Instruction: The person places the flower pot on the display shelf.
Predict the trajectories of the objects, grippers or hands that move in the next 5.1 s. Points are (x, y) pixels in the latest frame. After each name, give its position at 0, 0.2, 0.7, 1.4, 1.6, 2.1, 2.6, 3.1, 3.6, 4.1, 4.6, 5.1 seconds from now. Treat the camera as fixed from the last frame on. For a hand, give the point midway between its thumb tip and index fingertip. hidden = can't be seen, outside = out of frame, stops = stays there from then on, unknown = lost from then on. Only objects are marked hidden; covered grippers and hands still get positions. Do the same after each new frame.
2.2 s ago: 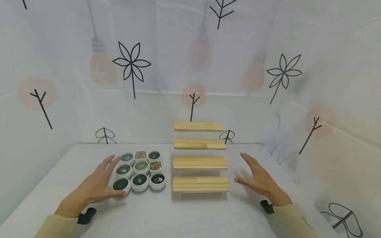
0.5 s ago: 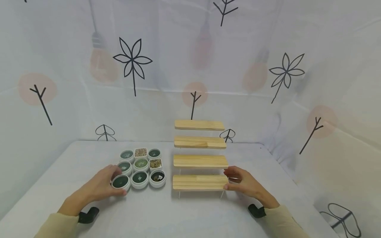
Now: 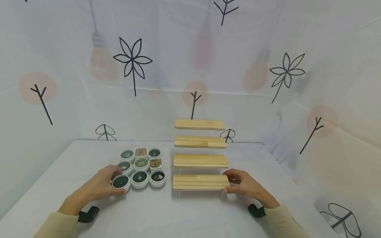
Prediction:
round white pot with dark green inside: (121, 183) (121, 184) (120, 183) (135, 170) (148, 165) (176, 151) (198, 130) (211, 123) (215, 120) stops
left hand: (129, 183) (129, 184) (128, 184) (144, 171) (156, 166) (184, 152) (206, 131) (219, 123) (223, 120) (223, 119) (213, 126) (202, 142)

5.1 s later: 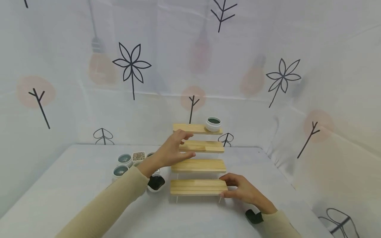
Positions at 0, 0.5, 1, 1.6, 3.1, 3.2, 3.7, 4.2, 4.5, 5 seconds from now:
round white pot with dark green inside: (138, 187) (138, 187) (138, 187) (138, 187) (137, 184) (137, 183) (137, 183) (136, 184) (135, 183) (138, 177)
left hand: (200, 145) (179, 162) (157, 171) (142, 176) (143, 183) (143, 183) (143, 183) (142, 184) (142, 183) (146, 178)

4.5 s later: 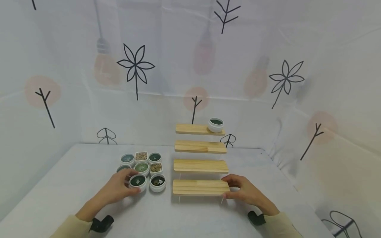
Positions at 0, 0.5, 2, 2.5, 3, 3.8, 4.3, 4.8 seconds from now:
round white pot with dark green inside: (138, 182) (141, 177) (191, 137) (198, 126) (199, 123) stops
left hand: (144, 183) (148, 178) (198, 137) (204, 125) (205, 122) (206, 121) (203, 122) (193, 132)

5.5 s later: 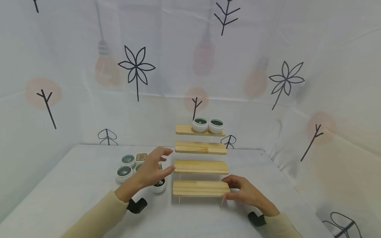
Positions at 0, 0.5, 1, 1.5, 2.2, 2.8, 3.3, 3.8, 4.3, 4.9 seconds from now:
round white pot with dark speckled inside: (158, 185) (158, 185) (158, 185) (158, 185) (158, 183) (158, 183) (159, 185) (159, 185) (160, 184) (158, 176)
left hand: (179, 160) (172, 168) (169, 175) (168, 179) (168, 181) (165, 183) (165, 186) (166, 186) (166, 185) (165, 177)

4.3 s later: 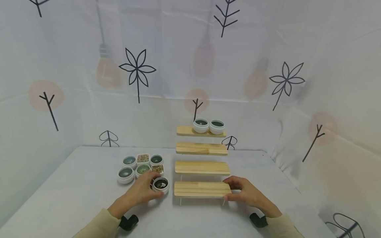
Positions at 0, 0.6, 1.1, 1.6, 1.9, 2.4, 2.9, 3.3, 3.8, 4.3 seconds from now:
round white pot with dark speckled inside: (161, 185) (159, 178) (163, 156) (174, 134) (181, 127) (183, 125) stops
left hand: (167, 186) (166, 178) (168, 156) (180, 134) (186, 126) (188, 123) (190, 123) (191, 122) (184, 131) (170, 150)

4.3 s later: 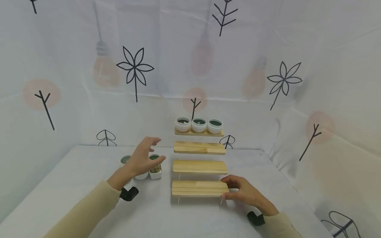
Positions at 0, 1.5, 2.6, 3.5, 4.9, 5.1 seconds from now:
round white pot with teal green inside: (122, 173) (122, 173) (124, 174) (123, 173) (154, 165) (161, 161)
left hand: (168, 149) (133, 166) (131, 174) (130, 173) (162, 165) (170, 162)

